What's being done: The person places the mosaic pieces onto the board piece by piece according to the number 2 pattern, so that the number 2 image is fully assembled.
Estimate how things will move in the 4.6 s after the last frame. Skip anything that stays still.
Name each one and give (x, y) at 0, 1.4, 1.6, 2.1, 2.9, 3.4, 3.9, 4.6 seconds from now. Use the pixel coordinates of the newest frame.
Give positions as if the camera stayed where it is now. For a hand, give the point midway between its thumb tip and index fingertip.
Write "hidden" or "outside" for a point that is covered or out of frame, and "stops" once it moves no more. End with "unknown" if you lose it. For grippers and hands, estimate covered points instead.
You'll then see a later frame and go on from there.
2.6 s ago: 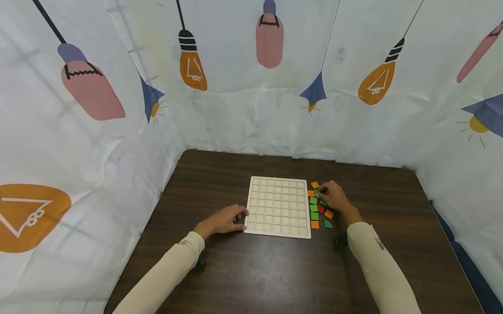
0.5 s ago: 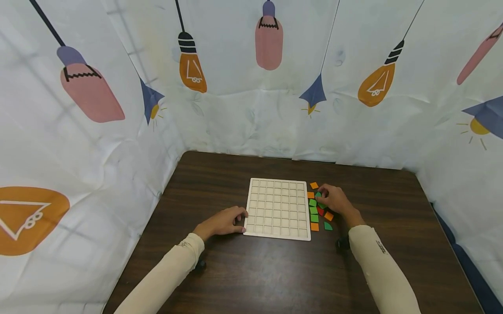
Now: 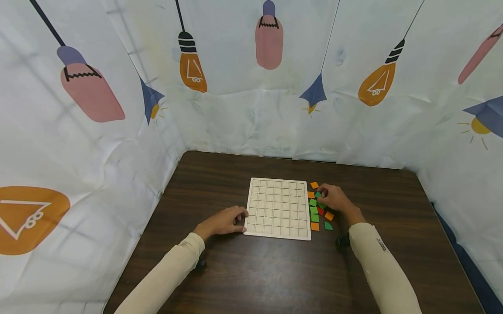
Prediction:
dark green curved mosaic tile: (318, 194) (306, 190) (303, 189) (297, 189) (289, 190) (287, 191) stops
right hand: (311, 197) (299, 192) (297, 191) (289, 191) (280, 193) stops

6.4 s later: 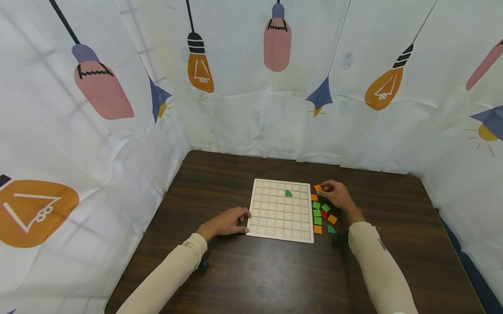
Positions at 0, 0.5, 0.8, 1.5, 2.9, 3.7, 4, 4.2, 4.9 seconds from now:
orange square mosaic tile: (318, 188) (318, 188) (317, 188) (317, 191) (317, 192) (320, 191) (319, 191) (317, 189) (300, 187)
right hand: (314, 191) (312, 188) (310, 190) (311, 192) (310, 194) (311, 193) (312, 193) (309, 192) (293, 189)

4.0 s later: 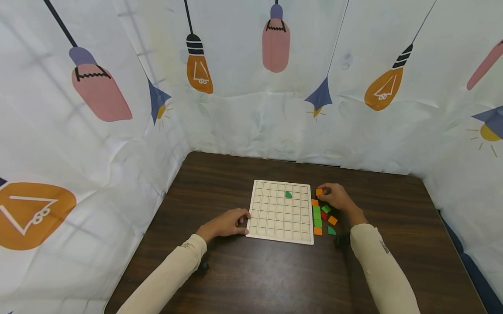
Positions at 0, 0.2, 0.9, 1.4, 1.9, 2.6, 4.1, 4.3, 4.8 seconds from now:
orange square mosaic tile: (319, 192) (317, 190) (300, 188) (288, 191) (282, 193) stops
right hand: (312, 194) (309, 193) (292, 190) (281, 193) (275, 196) (274, 195) (282, 193) (292, 192) (311, 200)

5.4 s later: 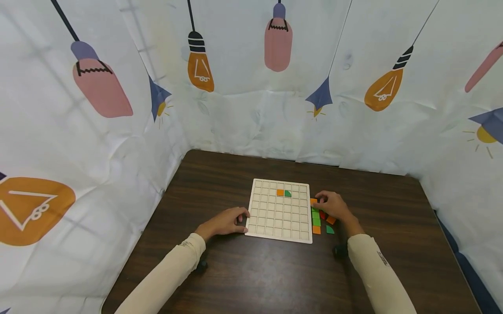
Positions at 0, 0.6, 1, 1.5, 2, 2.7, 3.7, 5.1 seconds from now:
orange square mosaic tile: (314, 201) (314, 199) (313, 198) (313, 199) (315, 199) (318, 198) (300, 193) (273, 191)
right hand: (308, 203) (307, 201) (306, 200) (307, 200) (306, 200) (308, 199) (293, 195) (266, 193)

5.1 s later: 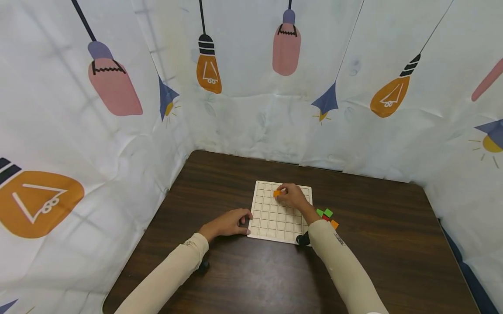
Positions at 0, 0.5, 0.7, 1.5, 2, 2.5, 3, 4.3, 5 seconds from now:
right hand: (269, 195) (268, 195) (269, 196) (283, 191) (305, 193) (316, 207) (324, 213) stops

